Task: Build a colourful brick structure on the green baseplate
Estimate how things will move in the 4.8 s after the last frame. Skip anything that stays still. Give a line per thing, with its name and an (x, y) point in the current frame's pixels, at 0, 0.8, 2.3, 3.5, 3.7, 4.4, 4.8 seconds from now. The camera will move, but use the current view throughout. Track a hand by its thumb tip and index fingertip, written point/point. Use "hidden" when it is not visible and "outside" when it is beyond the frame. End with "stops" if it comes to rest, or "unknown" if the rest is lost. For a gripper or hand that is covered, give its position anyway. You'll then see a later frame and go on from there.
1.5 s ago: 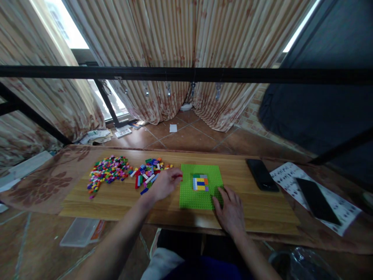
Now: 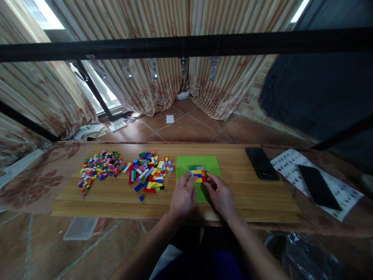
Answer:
red brick: (204, 178) (206, 180) (206, 185) stops
left hand: (194, 190)/(197, 178) (198, 191)/(203, 179) (194, 194)/(194, 178) (182, 190)/(182, 179) (179, 196)/(181, 184) (134, 170)/(130, 162) (138, 169)/(141, 164)
right hand: (206, 182)/(205, 175) (207, 183)/(205, 175) (207, 190)/(203, 179) (182, 171)/(186, 161) (184, 173)/(188, 162) (186, 176)/(190, 164) (187, 175)/(190, 164)

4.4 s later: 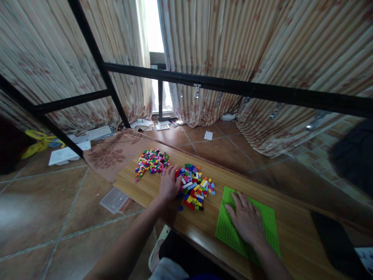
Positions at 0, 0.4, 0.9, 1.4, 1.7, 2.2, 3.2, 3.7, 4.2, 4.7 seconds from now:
left hand: (181, 176)/(179, 167) (184, 176)/(187, 172) (184, 179)/(183, 175) (187, 172)/(194, 163) (187, 176)/(196, 172) (194, 171)/(203, 167) (181, 209)/(184, 197) (165, 192)/(166, 183) (164, 193)/(168, 184) (172, 200)/(176, 193)
right hand: (228, 206)/(233, 195) (228, 205)/(233, 194) (229, 204)/(233, 194) (245, 208)/(239, 200) (265, 223)/(254, 216) (266, 255)/(256, 242) outside (209, 271)/(201, 266) (211, 269)/(203, 266) (211, 269)/(203, 266)

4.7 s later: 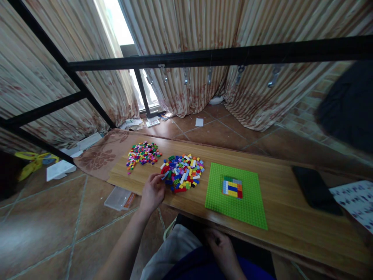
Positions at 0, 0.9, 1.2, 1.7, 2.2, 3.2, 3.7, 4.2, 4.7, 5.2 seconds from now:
dark blue brick: (164, 177) (215, 217) (225, 221) (226, 225) (251, 188) (243, 183) stops
left hand: (163, 183)/(166, 177) (211, 218)/(212, 217) (223, 222)/(222, 228) (222, 218)/(215, 228) (224, 197)/(226, 193) (233, 186)/(238, 179) stops
right hand: (206, 232)/(201, 233) (212, 230)/(208, 221) (224, 230)/(222, 216) (226, 233)/(220, 222) (249, 191)/(249, 191) (247, 182)/(240, 176) (243, 182)/(239, 177) (240, 182)/(238, 177) (239, 182)/(237, 179) (238, 181)/(237, 179)

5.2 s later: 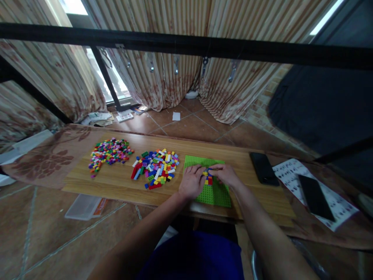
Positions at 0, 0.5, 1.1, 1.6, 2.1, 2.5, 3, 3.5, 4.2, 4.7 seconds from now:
left hand: (206, 177)/(206, 170) (206, 178)/(209, 167) (205, 178)/(206, 168) (194, 179)/(197, 165) (200, 184)/(200, 170) (199, 186)/(200, 171) (155, 181)/(157, 170) (141, 167)/(144, 160) (146, 163)/(147, 161) (144, 167)/(147, 160)
right hand: (208, 171)/(208, 169) (215, 165)/(214, 169) (211, 169)/(212, 168) (215, 190)/(213, 182) (210, 185)/(214, 177) stops

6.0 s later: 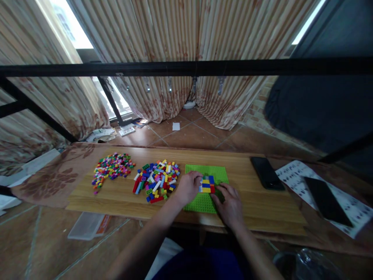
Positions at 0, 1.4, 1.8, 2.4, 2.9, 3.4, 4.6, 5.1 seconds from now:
small light blue brick: (200, 178) hidden hidden hidden (208, 178) stops
left hand: (199, 178)/(204, 179) (208, 178)/(207, 179) (207, 178)/(205, 181) (207, 179)/(206, 177) (167, 179)/(171, 176) (171, 169)/(173, 166) (180, 172)/(181, 167) (200, 201)/(200, 189)

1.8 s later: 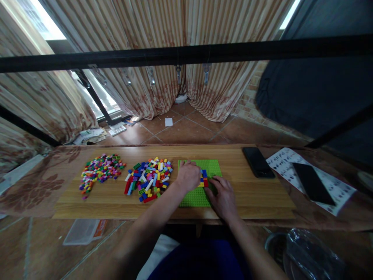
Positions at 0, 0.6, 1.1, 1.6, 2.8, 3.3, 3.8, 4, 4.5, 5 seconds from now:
left hand: (200, 173)/(198, 176) (200, 174)/(199, 172) (159, 177)/(163, 175) (163, 167)/(165, 163) (173, 169)/(173, 164) (194, 197)/(194, 185) (195, 197)/(194, 185) (195, 197)/(194, 186) (194, 197)/(194, 186) (189, 201)/(190, 190)

